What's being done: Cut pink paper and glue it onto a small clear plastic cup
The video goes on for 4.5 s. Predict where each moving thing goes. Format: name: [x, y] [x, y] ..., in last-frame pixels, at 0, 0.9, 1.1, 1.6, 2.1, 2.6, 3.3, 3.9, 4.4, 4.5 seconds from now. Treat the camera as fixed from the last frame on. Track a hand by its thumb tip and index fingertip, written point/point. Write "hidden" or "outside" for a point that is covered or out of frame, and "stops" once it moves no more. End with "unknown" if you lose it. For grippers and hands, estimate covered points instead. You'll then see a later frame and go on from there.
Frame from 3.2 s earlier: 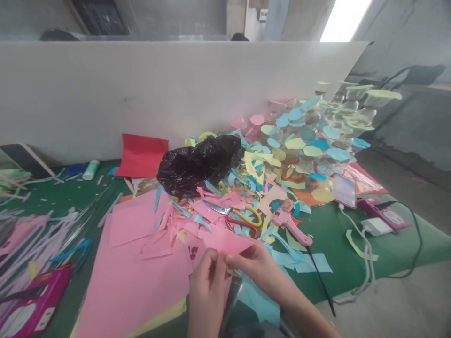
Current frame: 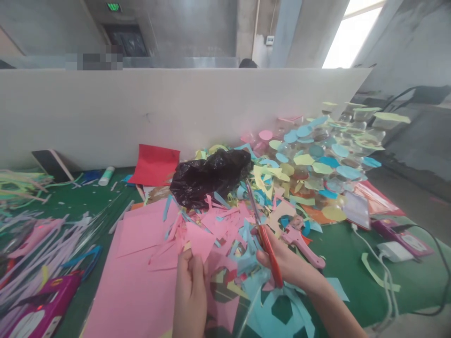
small pink paper piece: [199, 240] [192, 229] [198, 226] [205, 224] [204, 224] [204, 227] [202, 228] [207, 227] stops
scissors with red and yellow handles: [261, 233] [248, 259] [247, 262] [247, 264] [244, 262] [247, 266] [245, 271] [245, 270] stops
left hand: [199, 252]/[197, 255] [204, 235]/[203, 254] [210, 233]/[207, 247] [215, 235]/[214, 246] [213, 238]/[212, 258] [212, 239]/[213, 258] [212, 244]/[213, 264] [216, 244]/[215, 264] [218, 247]/[216, 267] [218, 247]/[216, 267]
right hand: [249, 251]/[254, 244] [240, 283]/[251, 275] [238, 288]/[249, 280] [236, 279]/[253, 280] [238, 281]/[248, 281] [240, 291]/[249, 285] [239, 291]/[255, 287] [232, 287]/[254, 285] stops

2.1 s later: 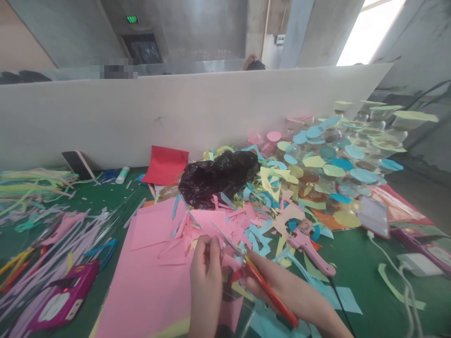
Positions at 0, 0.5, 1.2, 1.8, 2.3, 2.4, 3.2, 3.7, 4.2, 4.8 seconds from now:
small pink paper piece: [209, 223] [209, 225] [207, 226] [212, 226] [214, 228] [214, 228] [209, 234] stops
scissors with red and yellow handles: [248, 262] [250, 266] [248, 271] [248, 269] [247, 266] [247, 266] [244, 271] [238, 270] stops
left hand: [218, 236]/[216, 256] [217, 238]/[218, 256] [217, 242]/[217, 262] [220, 242]/[219, 261] [222, 246]/[220, 264] [222, 246]/[220, 264] [213, 247]/[211, 263] stops
right hand: [241, 280]/[252, 282] [243, 290]/[252, 285] [242, 291]/[258, 288] [236, 286]/[258, 285] [235, 286]/[254, 282] [235, 285]/[256, 283] [233, 288]/[255, 287] [227, 285]/[248, 287] [224, 282]/[244, 286] [227, 280]/[245, 283]

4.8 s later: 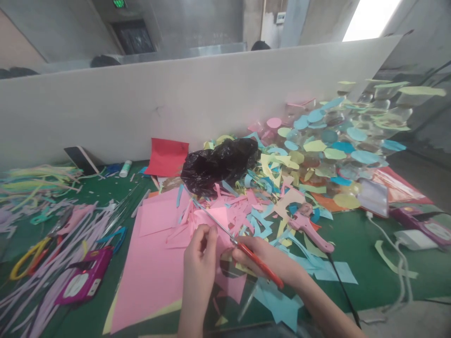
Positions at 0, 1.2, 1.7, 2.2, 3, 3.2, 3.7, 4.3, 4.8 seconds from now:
small pink paper piece: [213, 219] [218, 221] [217, 222] [216, 228] hidden hidden hidden hidden [229, 241]
scissors with red and yellow handles: [240, 246] [237, 244] [236, 243] [234, 245] [260, 221] [260, 223] [250, 214] stops
left hand: [216, 228]/[213, 244] [215, 229]/[213, 246] [212, 231]/[212, 246] [209, 230]/[204, 250] [216, 201]/[210, 192] [231, 211]/[225, 203] [222, 211]/[225, 215] [223, 223]/[226, 228] [229, 238]/[220, 230]
right hand: [230, 257]/[248, 259] [227, 265]/[244, 257] [223, 260]/[243, 256] [218, 256]/[246, 256] [247, 218]/[267, 234] [247, 217]/[266, 233] [252, 217]/[260, 224] [233, 221]/[228, 220] [236, 234]/[239, 246]

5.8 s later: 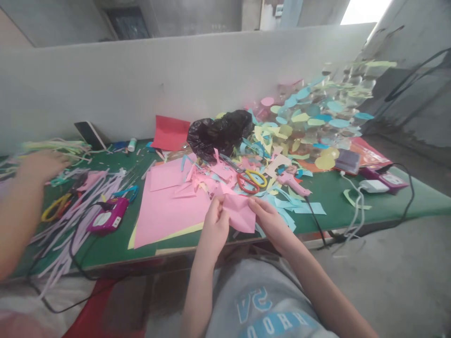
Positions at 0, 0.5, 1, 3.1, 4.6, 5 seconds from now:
small pink paper piece: [239, 212] [242, 212] [246, 211] [257, 173] [238, 164] [238, 164]
pink hot glue gun: [288, 179] [288, 179] [288, 179] [288, 179] [303, 163] [317, 155]
small clear plastic cup: hidden hidden hidden [213, 123] [231, 181] [232, 181]
black plastic bag: [219, 134] [219, 134] [219, 134] [217, 125] [214, 127] [214, 127]
left hand: [228, 211]/[231, 200] [233, 201]/[228, 194] [231, 199]/[229, 197] [219, 121]/[215, 128] [232, 180]/[227, 180] [232, 180]/[228, 179]
right hand: [247, 199]/[243, 207] [249, 199]/[243, 196] [248, 202]/[245, 211] [264, 171]/[256, 175] [302, 168]/[306, 166] [306, 159]/[304, 161]

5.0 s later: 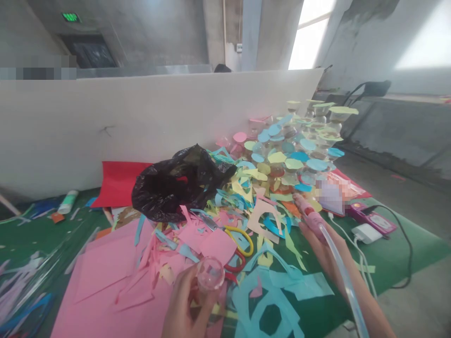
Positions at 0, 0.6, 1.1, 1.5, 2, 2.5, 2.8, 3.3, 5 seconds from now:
pink hot glue gun: [311, 218] [291, 219] [268, 257] [266, 256] [266, 256] [267, 263] [266, 268] [267, 269] [252, 277]
small clear plastic cup: [211, 276] [214, 266] [215, 270] [215, 271] [215, 271] [205, 271] [203, 272] [203, 273] hidden
left hand: [210, 283]/[205, 266] [215, 276]/[205, 258] [216, 277]/[207, 261] [216, 276]/[207, 261] [213, 276]/[205, 262] [203, 278]/[195, 264] [201, 279]/[194, 267] [202, 279]/[193, 267] unknown
right hand: [301, 226]/[297, 222] [282, 233]/[294, 257] [256, 275]/[256, 284] [254, 274]/[256, 285] [253, 273]/[258, 286] [253, 284]/[245, 277] [254, 289]/[246, 282] [256, 293]/[250, 289] [238, 295]/[236, 294]

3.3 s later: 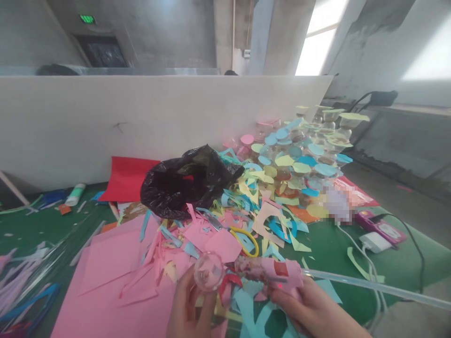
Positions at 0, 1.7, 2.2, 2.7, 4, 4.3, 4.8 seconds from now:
pink hot glue gun: [276, 271] [261, 277] [257, 278] [260, 279] [263, 286] stops
small clear plastic cup: [209, 271] hidden hidden [215, 281] [202, 279] stops
right hand: [265, 294]/[257, 291] [248, 295]/[243, 294] [246, 298]/[234, 288] [249, 299]/[246, 298] [253, 315]/[262, 327] [253, 322]/[266, 333] [255, 317]/[264, 330]

